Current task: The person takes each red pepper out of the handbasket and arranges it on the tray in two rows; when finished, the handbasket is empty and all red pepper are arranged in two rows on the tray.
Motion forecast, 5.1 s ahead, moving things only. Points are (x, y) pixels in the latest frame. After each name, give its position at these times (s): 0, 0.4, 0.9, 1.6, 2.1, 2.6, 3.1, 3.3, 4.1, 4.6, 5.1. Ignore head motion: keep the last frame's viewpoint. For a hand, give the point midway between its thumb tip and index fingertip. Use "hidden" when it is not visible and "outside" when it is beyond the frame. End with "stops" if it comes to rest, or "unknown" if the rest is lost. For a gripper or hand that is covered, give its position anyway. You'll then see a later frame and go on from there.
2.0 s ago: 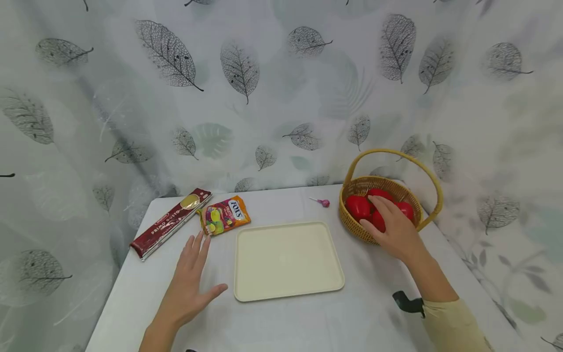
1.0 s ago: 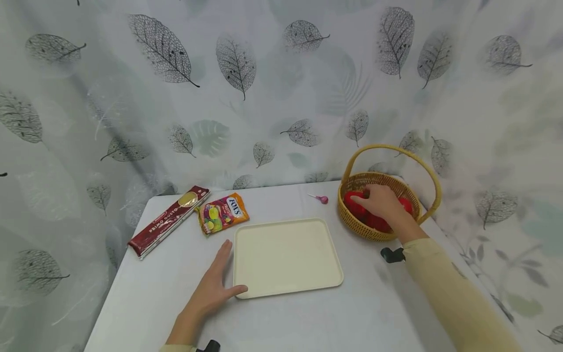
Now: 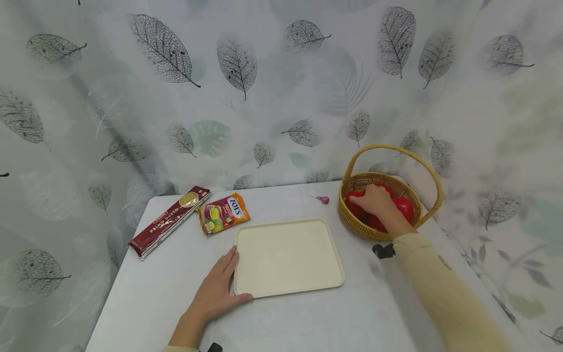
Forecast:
red bell pepper: (355, 203) (356, 202) (359, 195) (363, 188) (360, 189) (349, 192) (335, 199) (329, 201) (298, 207) (285, 214) (271, 218)
right hand: (361, 197) (360, 195) (365, 189) (369, 186) (366, 189) (357, 194) (343, 201) (337, 203) (305, 209) (292, 215) (278, 218)

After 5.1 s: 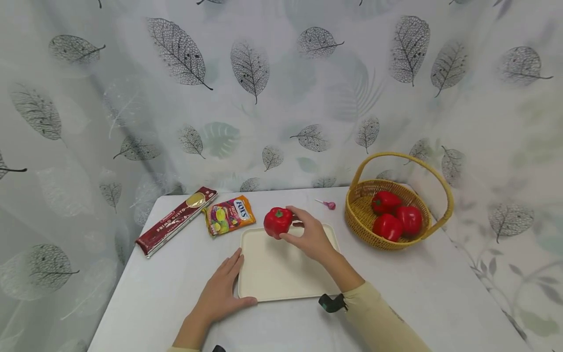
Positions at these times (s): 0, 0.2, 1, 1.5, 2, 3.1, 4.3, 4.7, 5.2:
red bell pepper: (278, 222) (273, 224) (259, 231) (259, 232) (259, 233) (258, 237) stops
right hand: (285, 222) (281, 223) (266, 230) (267, 231) (266, 232) (276, 229) (329, 210) (353, 204) (374, 206)

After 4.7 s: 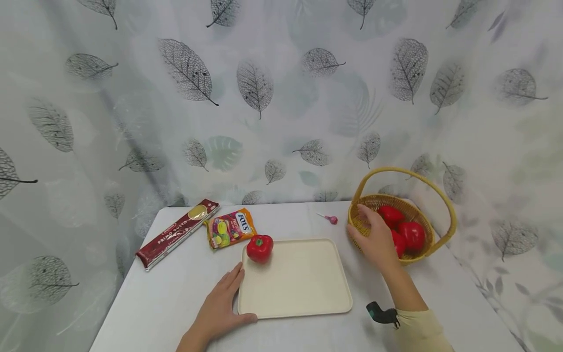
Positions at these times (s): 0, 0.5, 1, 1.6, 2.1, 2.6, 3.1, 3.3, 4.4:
red bell pepper: (395, 243) (390, 244) (386, 244) (381, 241) (381, 241) (381, 234) (383, 229) (384, 230) (375, 226)
right hand: (356, 217) (376, 219) (394, 229) (384, 236) (385, 235) (388, 231) (391, 228) (393, 228) (384, 223)

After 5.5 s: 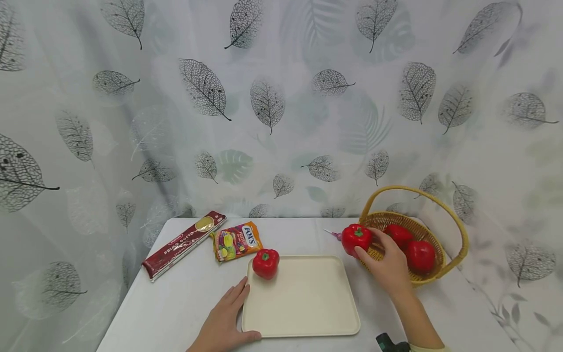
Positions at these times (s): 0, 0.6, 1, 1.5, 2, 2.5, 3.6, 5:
red bell pepper: (356, 240) (338, 243) (330, 246) (322, 252) (318, 258) stops
right hand: (366, 239) (347, 243) (338, 247) (330, 251) (327, 256) (326, 258) (326, 258) (380, 235)

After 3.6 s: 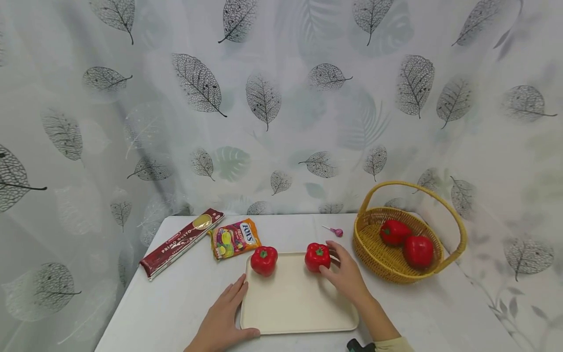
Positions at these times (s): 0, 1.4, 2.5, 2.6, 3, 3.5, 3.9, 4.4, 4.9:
red bell pepper: (418, 251) (418, 251) (413, 242) (412, 242) (411, 243) (405, 247) (401, 249) (396, 250) (394, 249)
right hand: (325, 254) (378, 232) (409, 231) (409, 231) (412, 234) (411, 237) (403, 240) (399, 244) (397, 245)

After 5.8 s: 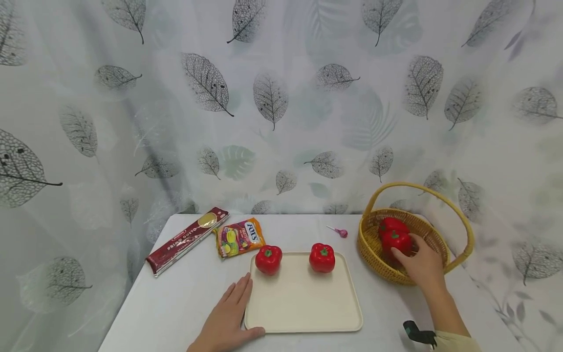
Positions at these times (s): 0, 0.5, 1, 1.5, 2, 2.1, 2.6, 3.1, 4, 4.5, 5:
red bell pepper: (397, 244) (395, 240) (391, 239) (389, 239) (386, 238) (384, 239) (371, 243) (355, 250) (301, 276) (280, 289) (272, 297)
right hand: (404, 242) (403, 241) (400, 240) (397, 239) (395, 239) (394, 239) (380, 244) (363, 251) (310, 275) (288, 286) (279, 295)

